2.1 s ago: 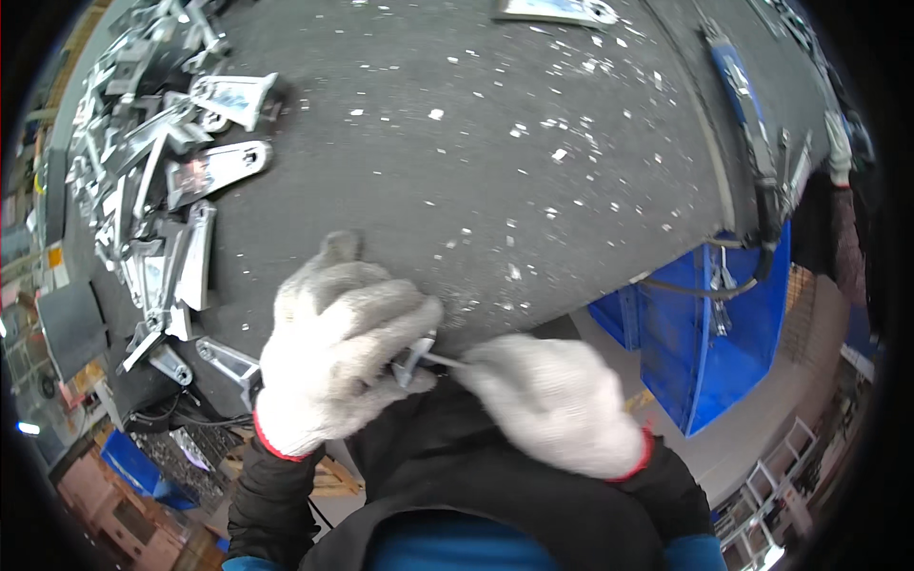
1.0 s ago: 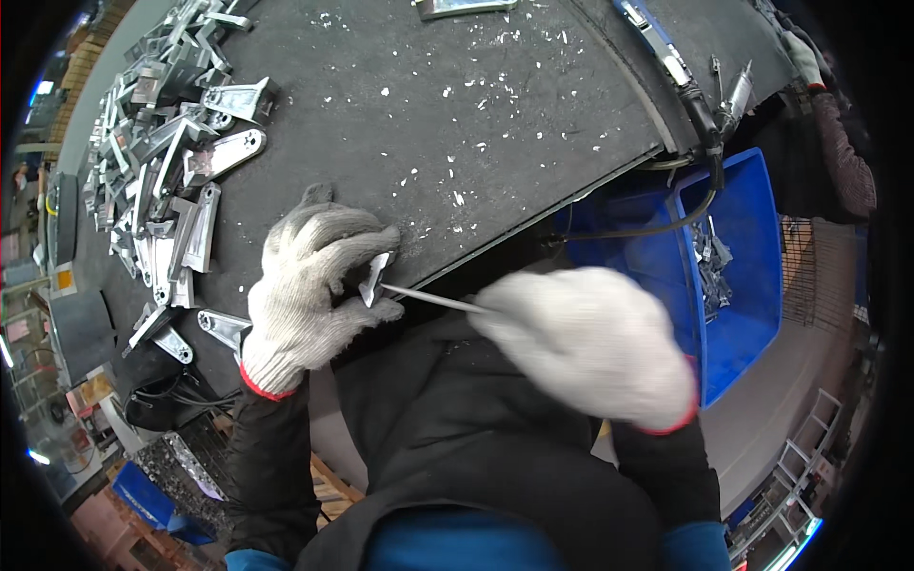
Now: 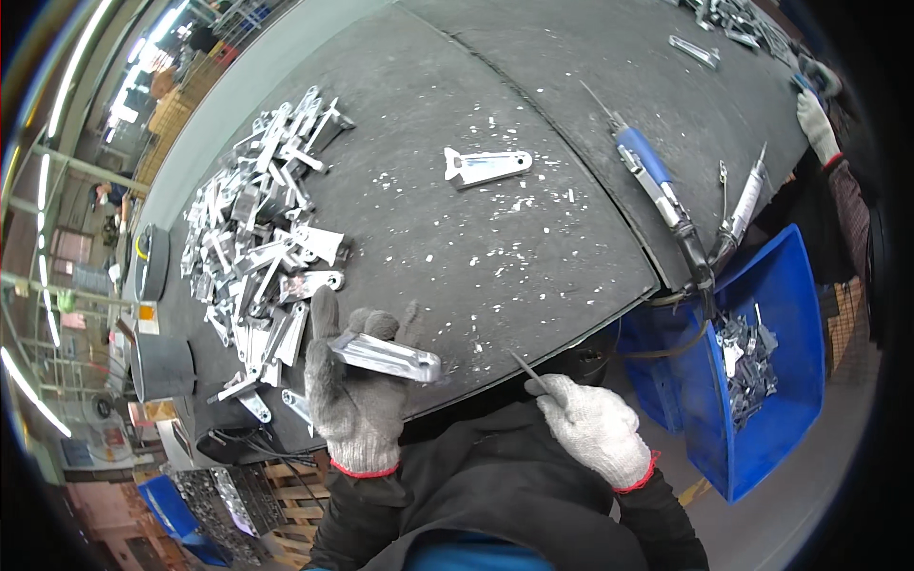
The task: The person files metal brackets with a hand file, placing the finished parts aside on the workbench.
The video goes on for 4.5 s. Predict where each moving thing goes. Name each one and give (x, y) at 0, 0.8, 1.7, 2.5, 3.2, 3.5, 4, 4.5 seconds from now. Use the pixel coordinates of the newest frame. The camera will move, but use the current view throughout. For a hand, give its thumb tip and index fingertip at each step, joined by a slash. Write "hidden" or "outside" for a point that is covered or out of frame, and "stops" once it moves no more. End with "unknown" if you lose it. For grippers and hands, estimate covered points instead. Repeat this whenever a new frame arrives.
thin metal hand file: (533, 374) (533, 370) (547, 368) (537, 371) (516, 382) (536, 361) (512, 356) (500, 380)
silver metal bracket: (386, 357) (379, 385) (385, 380) (396, 357) (482, 221) stops
silver metal bracket: (311, 284) (311, 284) (311, 284) (311, 284) (321, 301) (337, 324) (377, 377) (384, 394)
left hand: (305, 342)/(330, 294) (389, 383)/(318, 330) (360, 379)/(331, 338) (378, 351)/(350, 314) (321, 316)/(316, 280) (337, 320)/(340, 281) (368, 379)/(355, 327) (376, 406)/(357, 346)
right hand: (542, 404)/(538, 388) (545, 402)/(538, 385) (553, 398)/(545, 383) (543, 403)/(538, 387) (532, 397)/(534, 380) (533, 388)/(546, 385) (530, 384)/(528, 360) (496, 414)/(487, 390)

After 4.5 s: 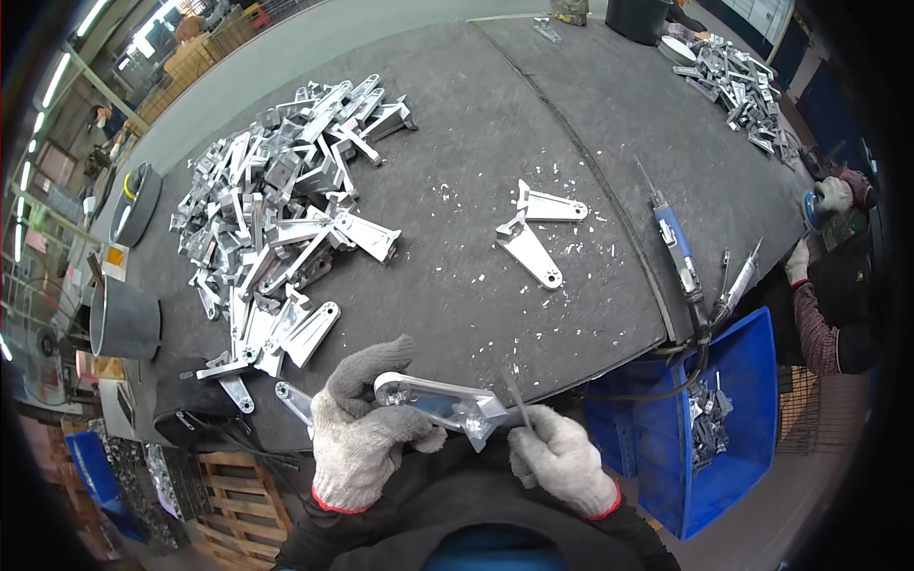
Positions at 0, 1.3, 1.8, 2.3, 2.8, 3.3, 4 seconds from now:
thin metal hand file: (518, 403) (521, 401) (369, 353) (280, 344) (319, 267) (342, 373) (451, 321)
silver metal bracket: (440, 403) (379, 385) (346, 379) stops
silver metal bracket: (223, 370) (223, 370) (223, 370) (231, 352) (307, 294) (346, 314) (355, 332)
silver metal bracket: (237, 393) (237, 393) (237, 393) (237, 393) (237, 393) (274, 285) (268, 292)
left hand: (418, 414)/(399, 349) (380, 379)/(346, 344) (319, 429)/(307, 413) (270, 383)/(240, 362) (315, 337)/(296, 302) (310, 309)/(278, 299) (330, 362)/(335, 313)
right hand: (513, 433)/(501, 411) (542, 434)/(536, 402) (390, 384)/(382, 340) (311, 335)/(291, 318) (346, 281)/(328, 254) (371, 391)/(373, 356) (461, 345)/(454, 306)

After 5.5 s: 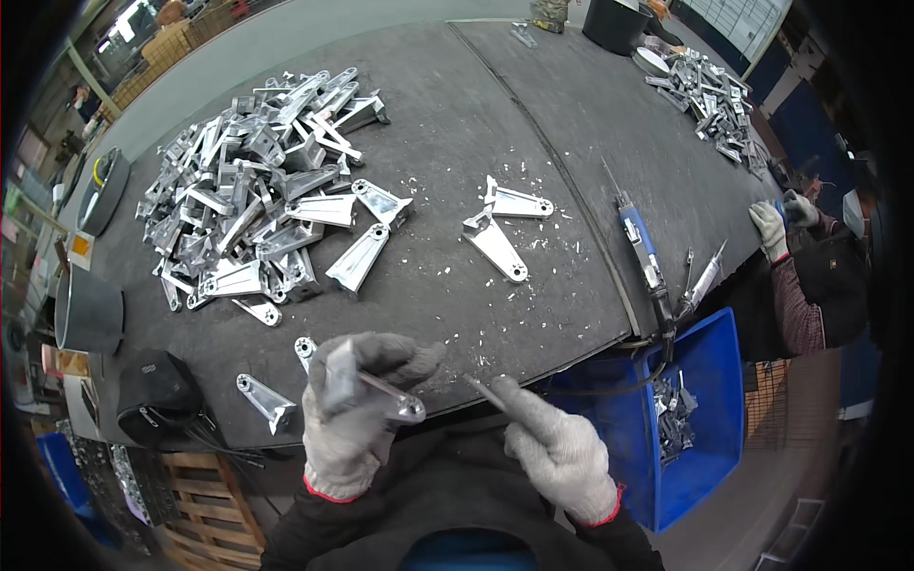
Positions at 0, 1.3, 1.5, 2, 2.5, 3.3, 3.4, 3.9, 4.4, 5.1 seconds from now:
thin metal hand file: (486, 393) (433, 442) (444, 409) (456, 381) (467, 351) (480, 350) (482, 344) (483, 339) (479, 373) (512, 391)
silver metal bracket: (368, 388) (384, 407) (330, 383) (258, 368) (252, 360) stops
silver metal bracket: (358, 257) (358, 257) (358, 257) (358, 257) (359, 291) (407, 321) (412, 325) (383, 362) (434, 394) (431, 371)
left hand: (391, 408)/(366, 340) (408, 396)/(405, 363) (340, 400)/(325, 345) (297, 422)/(280, 387) (379, 310)/(371, 273) (399, 359)/(419, 294) (404, 363)/(421, 303) (379, 422)/(406, 333) (423, 419)/(451, 363) (452, 424)/(450, 397)
right hand: (507, 434)/(500, 382) (481, 466)/(464, 429) (473, 441)/(463, 402) (379, 405)/(362, 359) (492, 386)/(486, 339) (493, 389)/(490, 359) (498, 380)/(490, 351) (504, 372)/(491, 348) (505, 410)/(501, 366) (539, 423)/(530, 391)

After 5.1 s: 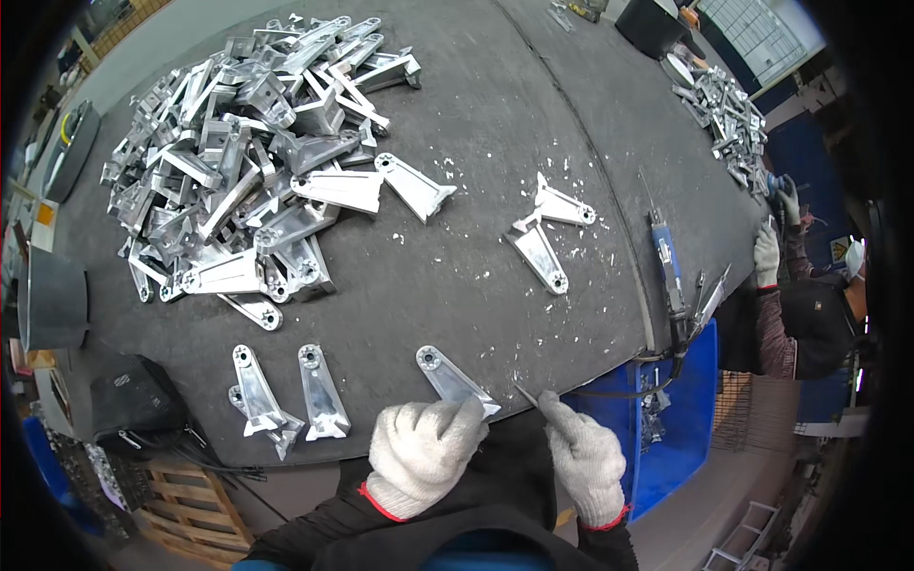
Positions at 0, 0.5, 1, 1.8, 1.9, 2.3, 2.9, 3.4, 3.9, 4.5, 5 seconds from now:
thin metal hand file: (527, 395) (527, 386) (442, 335) (445, 345) (466, 360) (476, 383) (451, 419) (449, 433) (464, 427) (468, 425) (513, 453)
silver metal bracket: (321, 391) (309, 373) (219, 385) hidden hidden hidden (219, 396) stops
silver metal bracket: (256, 390) (256, 390) (193, 387) (194, 394) stops
silver metal bracket: (456, 381) (377, 367) (246, 373) (232, 379) stops
silver metal bracket: (304, 267) (304, 267) (304, 267) (269, 314) (282, 359) (329, 421) (423, 412) (435, 426) (441, 424) (456, 416) (464, 430)
left hand: (470, 431)/(476, 409) (381, 421)/(387, 401) (270, 410)/(257, 398) (240, 335)/(249, 288) (259, 362)/(264, 315) (322, 410)/(354, 355) (428, 456)/(438, 379) (428, 455)/(447, 389) (430, 453)/(452, 393) (444, 452)/(451, 377) (462, 462)/(480, 408)
right hand: (552, 429)/(546, 397) (555, 413)/(548, 389) (470, 370)/(462, 329) (473, 355)/(448, 314) (485, 373)/(466, 330) (516, 428)/(503, 383) (488, 448)/(472, 411) (464, 443)/(451, 424) (470, 428)/(464, 411) (474, 434)/(472, 403) (530, 460)/(516, 432)

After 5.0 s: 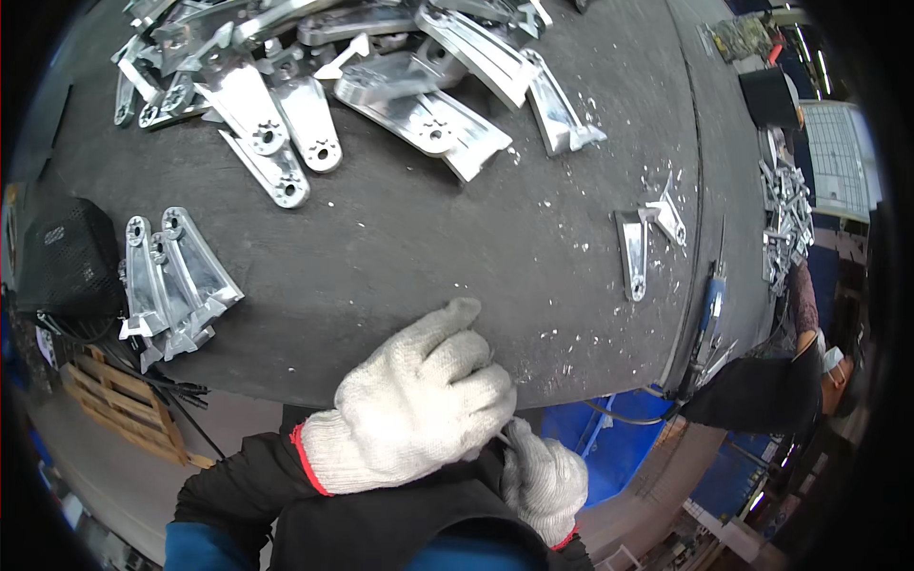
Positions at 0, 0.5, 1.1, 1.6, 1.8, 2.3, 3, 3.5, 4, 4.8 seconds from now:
thin metal hand file: (504, 440) (482, 434) (480, 423) (472, 428) (565, 419) (576, 331) (563, 319) (565, 317) (566, 319) (574, 317)
silver metal bracket: (475, 406) (477, 423) (467, 414) (464, 412) (468, 403) (451, 379) (437, 421) (431, 442) (440, 356) (448, 355)
left hand: (459, 440)/(511, 392) (442, 455)/(502, 405) (433, 436)/(500, 397) (438, 439)/(495, 393) (456, 442)/(473, 382) (471, 448)/(466, 418) (428, 465)/(437, 408) (419, 507)/(440, 424) (428, 421)/(442, 358) (429, 414)/(449, 385)
right hand: (515, 451)/(520, 420) (486, 454)/(480, 436) (486, 426)/(461, 430) (478, 447)/(469, 437) (571, 454)/(561, 442) (572, 366)/(577, 351) (561, 359)/(572, 345) (562, 358)/(573, 343) (566, 359)/(575, 345) (568, 352)/(580, 340)

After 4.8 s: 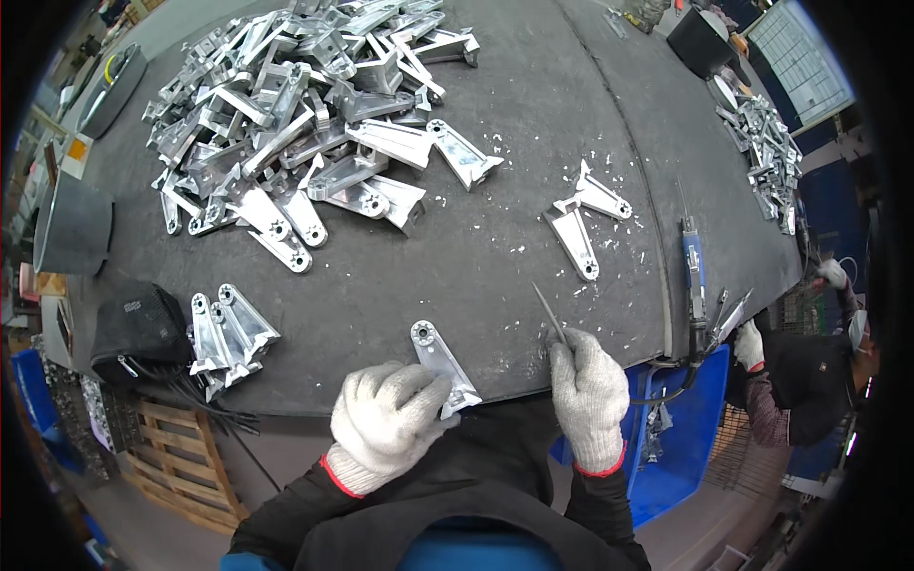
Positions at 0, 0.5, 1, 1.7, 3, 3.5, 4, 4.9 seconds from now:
thin metal hand file: (550, 314) (562, 311) (553, 313) (618, 318) (586, 320) (585, 324) (584, 325) (580, 330)
silver metal bracket: (444, 367) (449, 375) (445, 364) (623, 270) stops
silver metal bracket: (396, 201) (396, 201) (396, 201) (396, 201) (446, 317) (423, 295) (512, 266) (587, 271)
silver metal bracket: (463, 154) (463, 154) (463, 154) (463, 154) (463, 154) (463, 154) (463, 154) (492, 259)
left hand: (443, 423)/(444, 387) (451, 442)/(436, 425) (459, 427)/(451, 388) (548, 275)/(588, 216) (472, 342)/(440, 227) (394, 321)/(356, 192) (523, 261)/(505, 209) (453, 275)/(450, 249)
right hand: (553, 346)/(562, 333) (559, 343)/(570, 334) (554, 344)/(565, 332) (601, 350)/(589, 335) (581, 359)/(569, 344) (581, 361)/(569, 345) stops

